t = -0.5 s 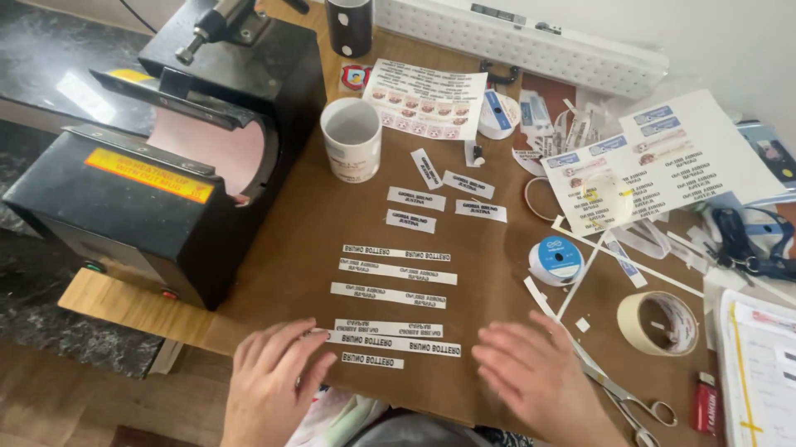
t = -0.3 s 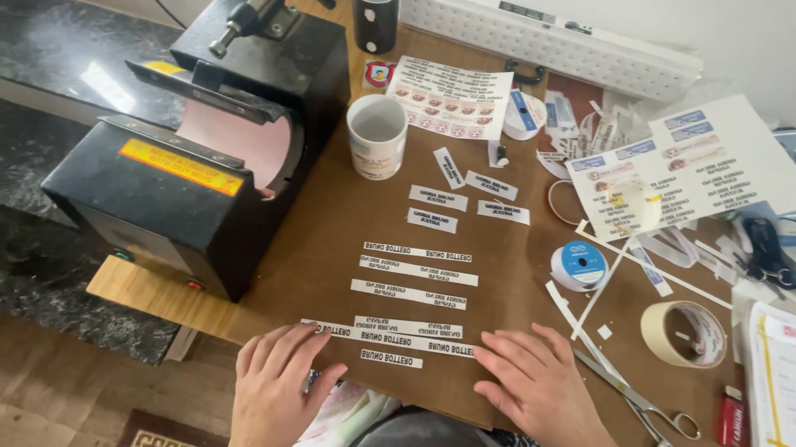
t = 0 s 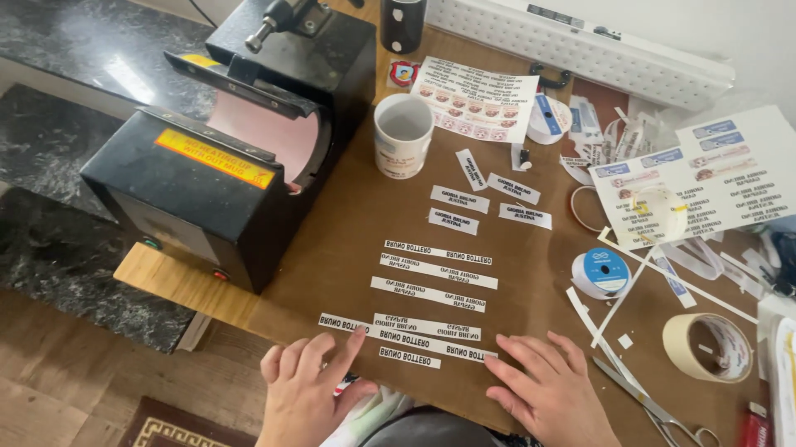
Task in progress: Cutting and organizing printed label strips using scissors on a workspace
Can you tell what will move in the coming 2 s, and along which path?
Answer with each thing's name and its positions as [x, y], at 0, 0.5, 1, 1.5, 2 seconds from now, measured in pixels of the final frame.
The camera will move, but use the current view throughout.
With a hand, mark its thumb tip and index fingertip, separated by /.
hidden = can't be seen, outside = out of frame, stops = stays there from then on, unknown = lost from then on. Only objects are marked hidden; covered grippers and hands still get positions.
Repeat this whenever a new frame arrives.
long white label strip printed BRUNO BOTTERO three times: [408, 339] [408, 339] [408, 340] [424, 346] [411, 345]
left hand: [376, 387]/[359, 333] [374, 386]/[359, 333] [382, 379]/[372, 326] [376, 337]/[390, 339] [398, 368]/[395, 354]
right hand: [490, 387]/[490, 361] [546, 388]/[546, 383] [650, 418]/[648, 408] outside outside

